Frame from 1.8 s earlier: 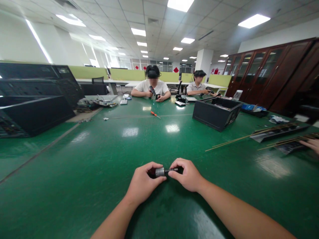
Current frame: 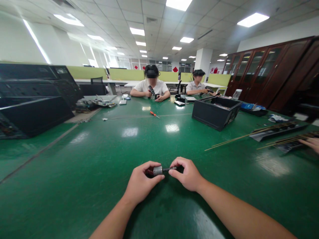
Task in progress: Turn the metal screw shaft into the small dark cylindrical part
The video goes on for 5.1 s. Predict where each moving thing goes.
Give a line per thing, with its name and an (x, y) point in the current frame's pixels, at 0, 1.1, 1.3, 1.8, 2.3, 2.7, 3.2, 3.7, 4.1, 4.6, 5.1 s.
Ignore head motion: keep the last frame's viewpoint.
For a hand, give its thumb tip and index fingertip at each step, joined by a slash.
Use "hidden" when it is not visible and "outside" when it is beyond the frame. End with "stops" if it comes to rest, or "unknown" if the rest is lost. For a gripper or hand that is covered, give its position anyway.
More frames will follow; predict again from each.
small cylindrical part with metal screw shaft: (159, 171) (158, 170) (158, 170) (158, 169) (157, 169) (157, 169) (157, 169) (157, 169) (157, 169) (157, 169) (154, 166)
left hand: (164, 176)/(161, 167) (163, 175)/(161, 166) (163, 175)/(160, 166) (162, 175)/(159, 166) (162, 174)/(159, 166) (162, 174)/(159, 166) (162, 174)/(159, 166) (162, 174)/(159, 166) (162, 173)/(159, 165) (162, 173)/(159, 165) (160, 168)/(155, 164)
right hand: (170, 171)/(171, 171) (172, 171)/(172, 171) (172, 170)/(172, 170) (172, 170)/(173, 170) (172, 169)/(173, 170) (172, 169)/(173, 169) (173, 169)/(174, 169) (173, 169)/(174, 169) (174, 168)/(175, 169) (174, 167)/(175, 168) (188, 149)/(191, 164)

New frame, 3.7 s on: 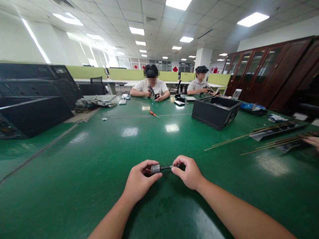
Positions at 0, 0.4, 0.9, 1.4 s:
right hand: (173, 169)/(174, 169) (173, 168)/(174, 169) (174, 167)/(175, 168) (187, 149)/(190, 164)

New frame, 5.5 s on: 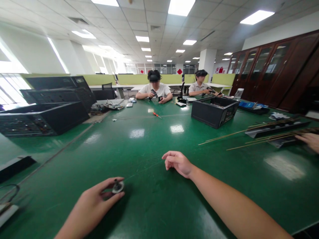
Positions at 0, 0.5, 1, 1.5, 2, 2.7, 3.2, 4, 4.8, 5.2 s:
right hand: (167, 160)/(163, 159) (166, 173)/(159, 157) (166, 171)/(160, 158) (162, 172)/(160, 166) (161, 168)/(160, 167) (161, 167)/(160, 166) (162, 167)/(160, 166) (162, 166)/(161, 165) stops

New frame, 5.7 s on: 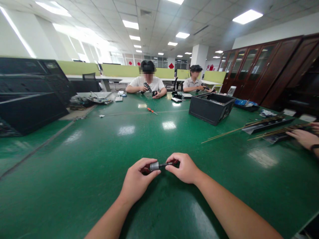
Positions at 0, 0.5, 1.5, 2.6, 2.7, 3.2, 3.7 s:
right hand: (167, 168)/(166, 166) (167, 167)/(166, 165) (169, 166)/(168, 165) (170, 164)/(170, 164) stops

